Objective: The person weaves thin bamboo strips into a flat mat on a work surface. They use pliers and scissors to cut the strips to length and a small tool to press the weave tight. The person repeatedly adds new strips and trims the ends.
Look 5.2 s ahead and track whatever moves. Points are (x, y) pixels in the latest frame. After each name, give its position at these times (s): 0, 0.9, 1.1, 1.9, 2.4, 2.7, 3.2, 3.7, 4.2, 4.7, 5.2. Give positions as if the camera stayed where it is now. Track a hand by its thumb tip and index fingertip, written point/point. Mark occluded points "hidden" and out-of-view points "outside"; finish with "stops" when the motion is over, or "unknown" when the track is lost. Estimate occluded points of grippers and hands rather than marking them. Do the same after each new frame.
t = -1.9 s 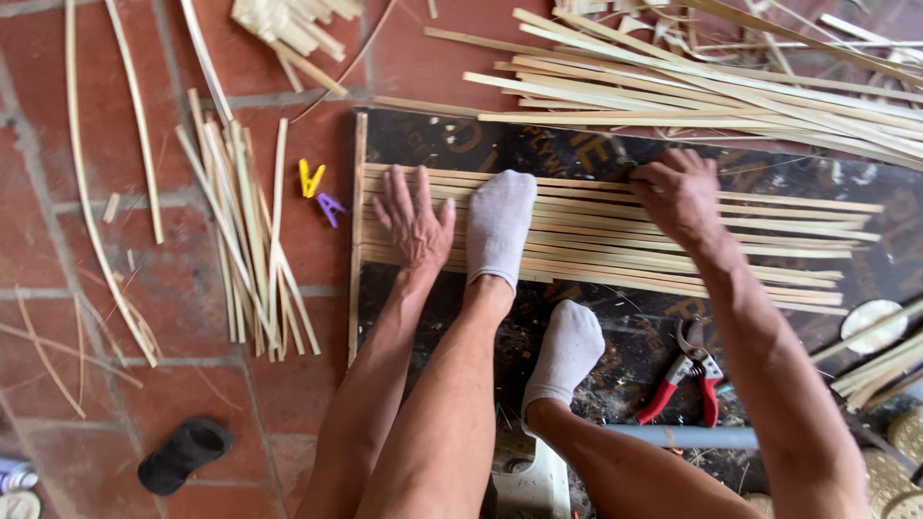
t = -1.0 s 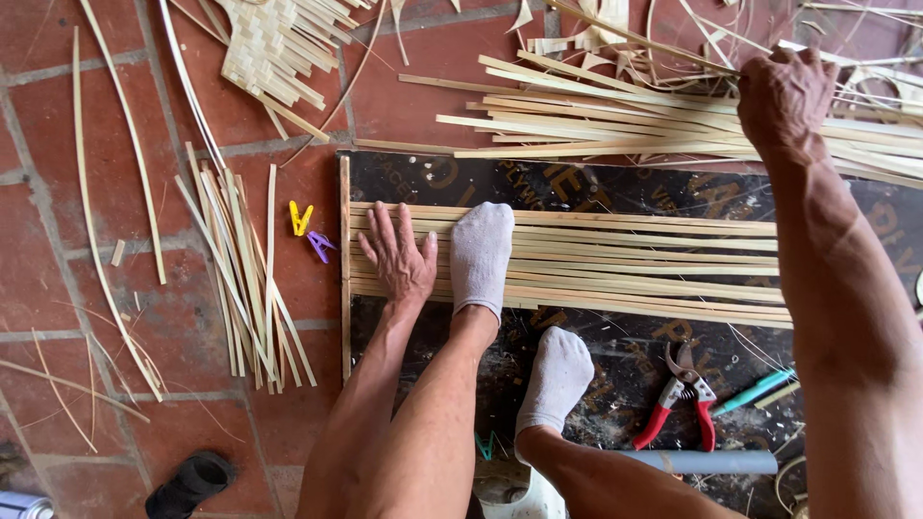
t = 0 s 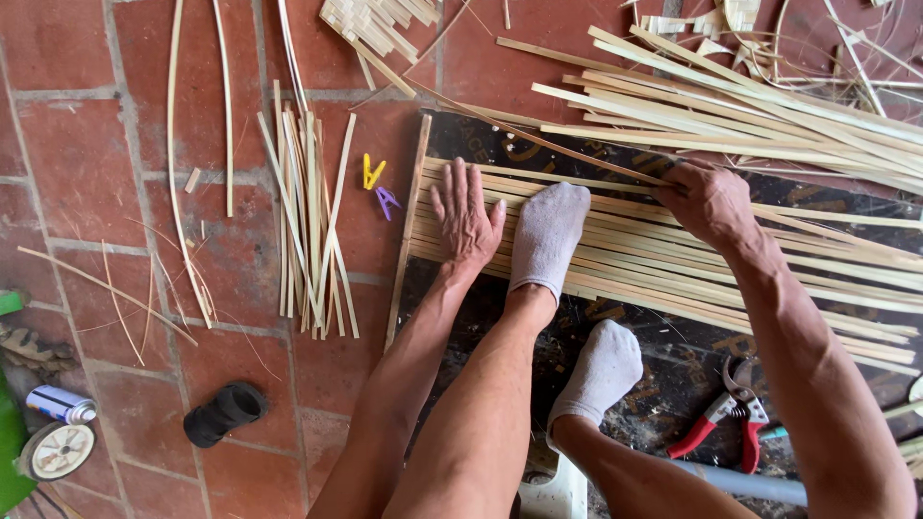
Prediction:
long bamboo strip: (666, 185) (670, 195) (670, 198) (670, 199) (669, 198) (668, 199) (669, 205) (704, 209) (696, 197) (701, 211) (696, 219)
left hand: (502, 203)/(469, 165) (501, 205)/(470, 167) (500, 203)/(471, 166) (500, 204)/(471, 166) (500, 204)/(472, 166) (500, 204)/(472, 165) (500, 207)/(480, 169) (502, 204)/(476, 167) (502, 205)/(475, 167) (497, 210)/(471, 170) (503, 223)/(473, 171)
right hand: (655, 193)/(665, 188) (653, 198)/(667, 195) (656, 199)/(672, 199) (654, 201)/(670, 200) (649, 200)/(662, 199) (644, 200)/(656, 197) (645, 201)/(650, 195) (725, 214)/(727, 207) (703, 200)/(708, 191) (624, 243)/(671, 201) (618, 243)/(669, 199)

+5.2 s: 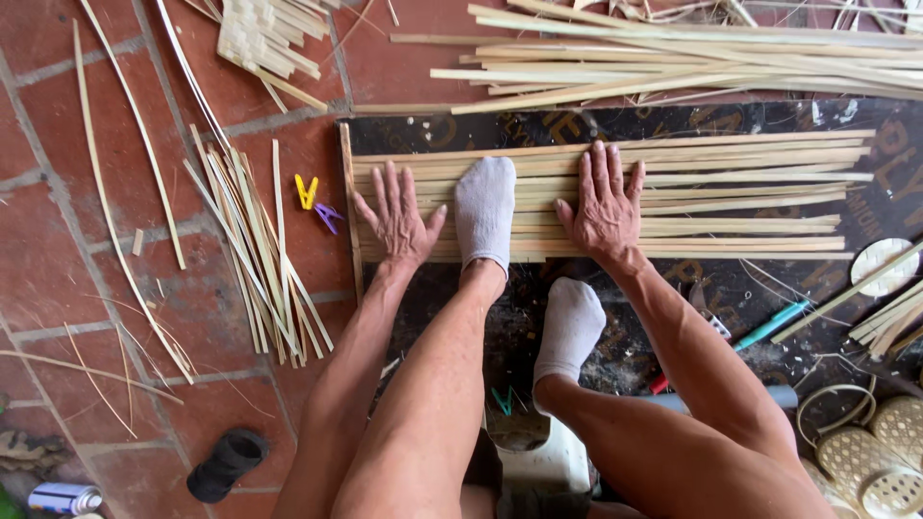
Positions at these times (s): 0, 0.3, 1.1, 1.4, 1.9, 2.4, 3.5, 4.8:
stiff green-backed bamboo slat: (851, 291) (851, 291) (851, 291) (851, 291) (851, 291) (863, 287) (823, 291) (823, 291)
left hand: (446, 208)/(404, 165) (449, 202)/(405, 155) (448, 203)/(403, 158) (446, 211)/(404, 168) (430, 228)/(388, 186) (422, 225)/(383, 184) (417, 211)/(386, 181) (422, 208)/(391, 177)
right hand: (552, 198)/(586, 145) (551, 193)/(586, 139) (588, 116)/(597, 93) (621, 96)/(617, 76) (659, 147)/(658, 124) (810, 322)/(812, 330) (911, 354)/(908, 349) (909, 340)/(918, 338)

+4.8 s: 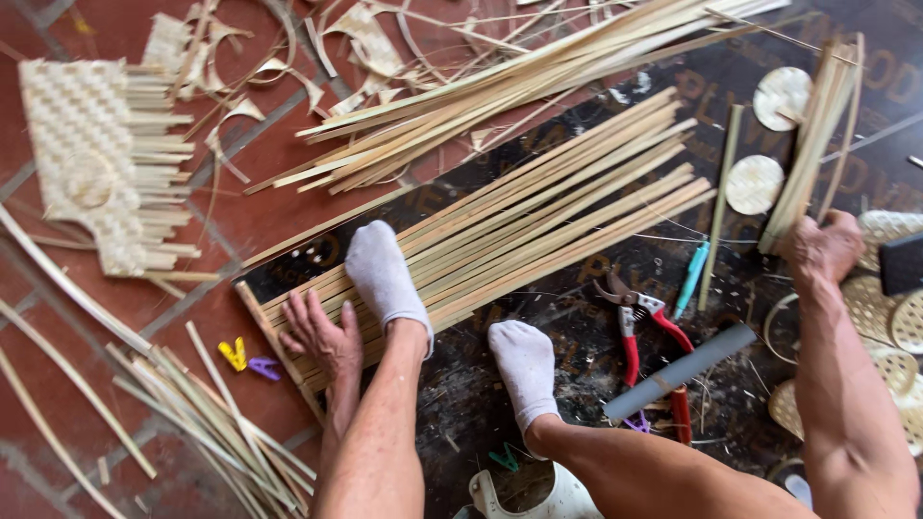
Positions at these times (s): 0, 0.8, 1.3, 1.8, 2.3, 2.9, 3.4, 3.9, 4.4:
short bamboo strip: (323, 226) (323, 226) (323, 226) (330, 197) (332, 224) (318, 234) (312, 241) (320, 251) (326, 265)
left hand: (348, 300)/(307, 288) (351, 289)/(311, 275) (355, 289)/(315, 276) (361, 284)/(322, 273) (352, 275)/(306, 265) (346, 268)/(299, 263) (348, 268)/(298, 263) (348, 274)/(298, 267) (348, 276)/(296, 269)

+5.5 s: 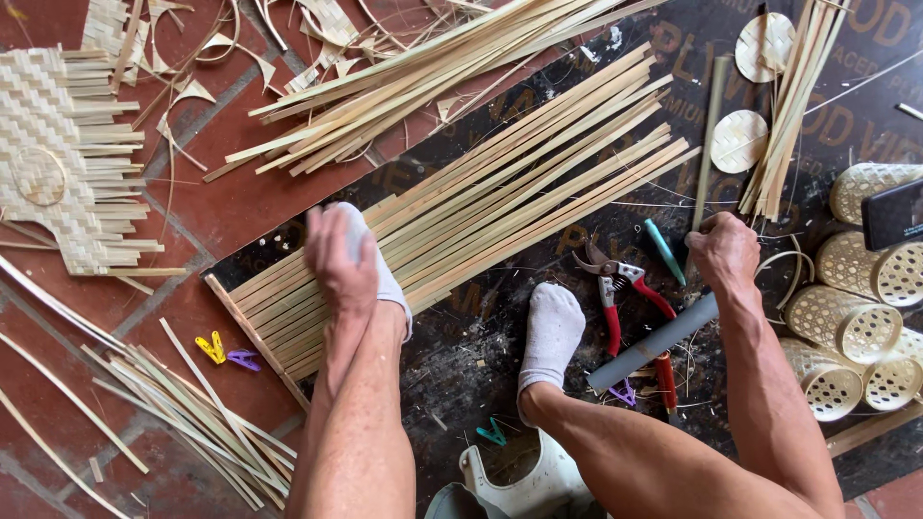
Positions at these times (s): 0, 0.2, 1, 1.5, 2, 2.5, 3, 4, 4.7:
stiff green-backed bamboo slat: (707, 156) (707, 144) (404, 265) (405, 260) stops
teal pen: (665, 252) (665, 252) (665, 252) (665, 252) (665, 252) (665, 252) (665, 252) (665, 252) (619, 200)
left hand: (366, 233)/(344, 211) (395, 233)/(383, 209) (396, 241)/(371, 202) (398, 252)/(373, 199) (397, 252)/(371, 199) (395, 253)/(374, 199) (398, 256)/(374, 198) (415, 273)/(368, 196) (419, 268)/(373, 191)
right hand: (693, 235)/(703, 229) (671, 234)/(676, 226) (441, 319)/(447, 335) (454, 344)/(468, 339) (454, 341)/(471, 338) (453, 344)/(471, 338) (453, 343)/(471, 338) (460, 332)/(474, 328) (634, 199)/(635, 207)

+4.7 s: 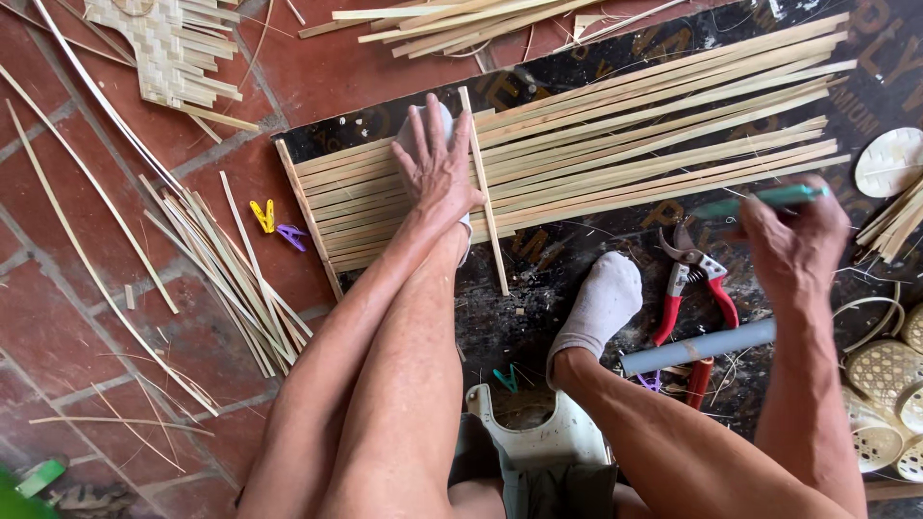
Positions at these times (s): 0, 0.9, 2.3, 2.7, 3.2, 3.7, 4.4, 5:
stiff green-backed bamboo slat: (485, 192) (485, 189) (485, 189) (486, 190) (487, 190) (765, 145) (874, 261) (874, 261)
teal pen: (761, 200) (494, 141) (504, 112) (552, 283) hidden hidden (804, 262) (804, 262)
left hand: (484, 207)/(464, 110) (465, 177)/(468, 110) (480, 189)/(473, 109) (488, 204)/(471, 111) (473, 173)/(455, 113) (460, 172)/(450, 115) (424, 184)/(419, 124) (395, 260)/(392, 210)
right hand: (751, 203)/(748, 212) (487, 149)/(487, 122) (490, 111)/(490, 100) (525, 272)/(531, 269) (495, 237)/(496, 222) (724, 219)/(740, 173) (739, 448)/(752, 440) (582, 441)/(584, 450)

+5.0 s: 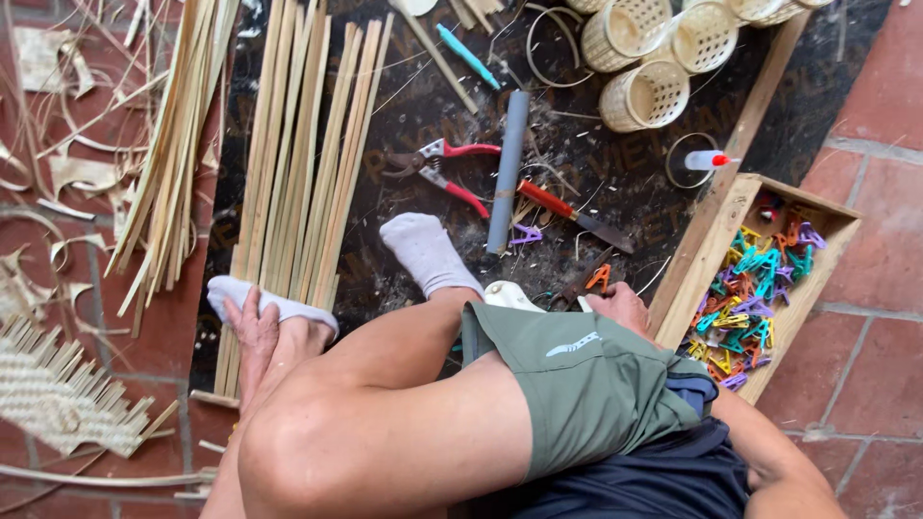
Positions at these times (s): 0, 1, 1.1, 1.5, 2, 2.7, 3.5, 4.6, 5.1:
black metal scissors: (577, 288) (586, 266) (584, 263) (586, 258) (586, 261) (616, 217) (216, 226) (324, 244) (345, 252)
orange clothespin: (598, 275) (613, 247) (614, 244) (627, 211) (667, 212) hidden hidden hidden hidden
left hand: (333, 349)/(296, 328) (301, 288)/(267, 270) (301, 289)/(268, 271) (299, 286)/(269, 269) (305, 287)/(277, 272) (308, 283)/(282, 270) (265, 201)/(289, 198) (315, 187)/(321, 175) (343, 179)/(334, 175)
right hand: (588, 294)/(607, 295) (600, 256)/(639, 241) (606, 245)/(653, 222) (596, 241)/(649, 222) (626, 226)/(647, 235) (641, 179)/(635, 167) (277, 192)/(269, 184) (403, 245)/(390, 251) (413, 262)/(395, 243)

